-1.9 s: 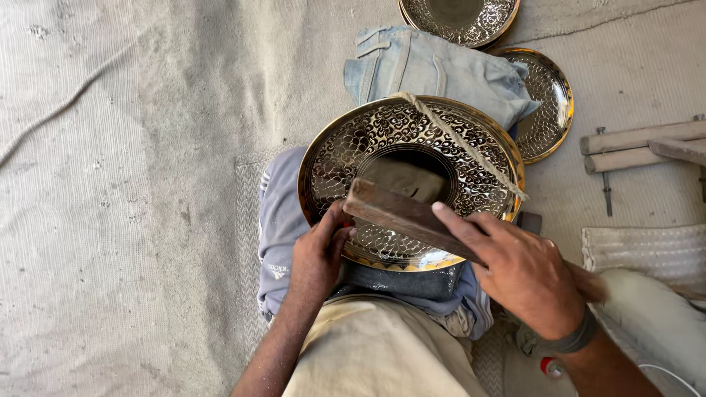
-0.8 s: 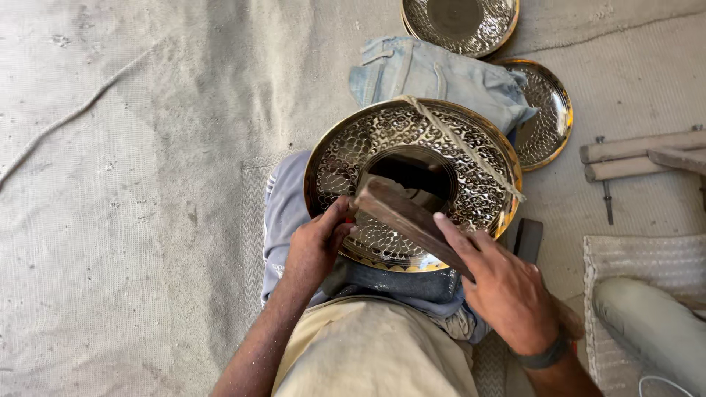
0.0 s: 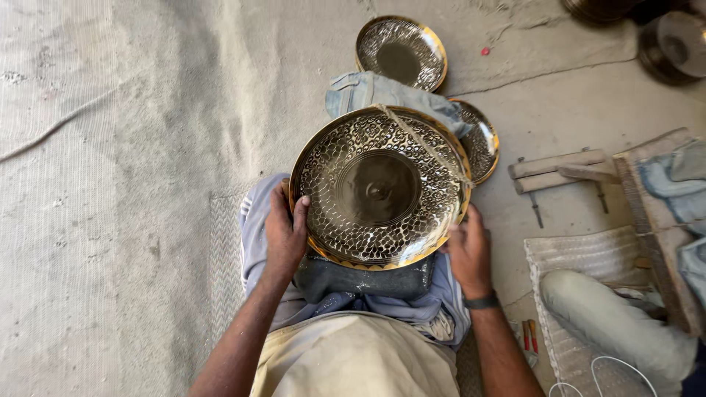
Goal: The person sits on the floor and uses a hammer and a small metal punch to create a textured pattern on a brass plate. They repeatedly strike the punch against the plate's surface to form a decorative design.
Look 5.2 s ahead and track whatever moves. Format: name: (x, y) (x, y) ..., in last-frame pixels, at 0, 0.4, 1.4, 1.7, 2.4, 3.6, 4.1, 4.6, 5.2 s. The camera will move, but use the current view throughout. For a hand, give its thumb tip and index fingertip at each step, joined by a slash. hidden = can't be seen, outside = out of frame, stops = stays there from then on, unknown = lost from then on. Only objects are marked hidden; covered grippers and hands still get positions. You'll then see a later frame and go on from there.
wooden bar mallet: hidden hidden hidden (484, 284) (466, 304) (485, 292) (500, 282) (479, 283) (496, 277)
small punch with red band: (286, 187) (297, 173) (351, 212) (398, 242) (400, 273) (409, 256) (412, 252) (410, 252) (409, 245)
left hand: (302, 200)/(290, 186) (311, 177)/(299, 163) (355, 225)/(354, 191) (396, 256)/(410, 225) (396, 281)/(424, 265) (404, 266)/(430, 248) (401, 265)/(427, 241) (401, 263)/(426, 243) (399, 258)/(425, 235)
right hand: (463, 230)/(470, 211) (448, 232)/(449, 223) (452, 301)/(464, 292) (476, 314)/(481, 303) (465, 317)/(484, 297) (466, 326)/(490, 299) (481, 307)/(500, 276) (482, 311)/(500, 279) (480, 308)/(502, 273)

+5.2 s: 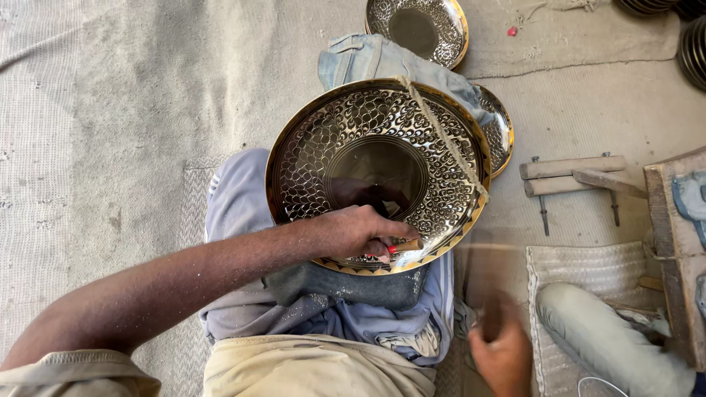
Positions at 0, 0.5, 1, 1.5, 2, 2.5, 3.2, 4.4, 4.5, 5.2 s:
wooden bar mallet: (489, 294) (483, 281) (490, 278) (474, 286) (541, 275) (460, 270) (454, 277) (456, 274) (498, 276) (475, 273)
small punch with red band: (400, 247) (398, 242) (398, 240) (398, 244) (398, 231) (395, 235) (395, 234) stops
left hand: (386, 260)/(420, 238) (387, 254)/(415, 229) (384, 248)/(414, 227) (386, 256)/(414, 233) (386, 250)/(410, 222) (385, 246)/(409, 220) (381, 245)/(409, 223) (385, 245)/(414, 222) (388, 246)/(416, 222) (389, 237)/(419, 213)
right hand: (466, 326)/(496, 291) (474, 313)/(496, 276) (465, 315)/(488, 279) (466, 316)/(491, 284) (481, 306)/(505, 283) (473, 295)/(495, 268) (466, 313)/(493, 276) (466, 305)/(493, 273) (463, 304)/(491, 273) (477, 302)/(502, 274)

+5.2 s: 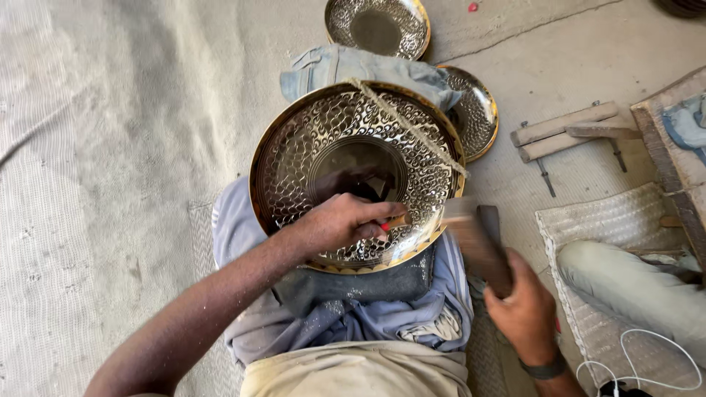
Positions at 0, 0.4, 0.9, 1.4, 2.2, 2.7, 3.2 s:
wooden bar mallet: (481, 251) (492, 255) (482, 264) (465, 264) (518, 264) (515, 270) (494, 266)
small punch with red band: (392, 224) (398, 226) (399, 235) (398, 234) (403, 230) stops
left hand: (384, 232)/(408, 203) (384, 239)/(411, 215) (388, 248)/(418, 225) (385, 245)/(415, 224) (393, 243)/(421, 221) (392, 245)/(423, 225) (390, 243)/(423, 218)
right hand: (488, 280)/(508, 247) (478, 286)/(502, 256) (473, 290)/(496, 265) (481, 291)/(504, 261) (483, 292)/(501, 273) (476, 296)/(499, 267) (489, 290)/(510, 268)

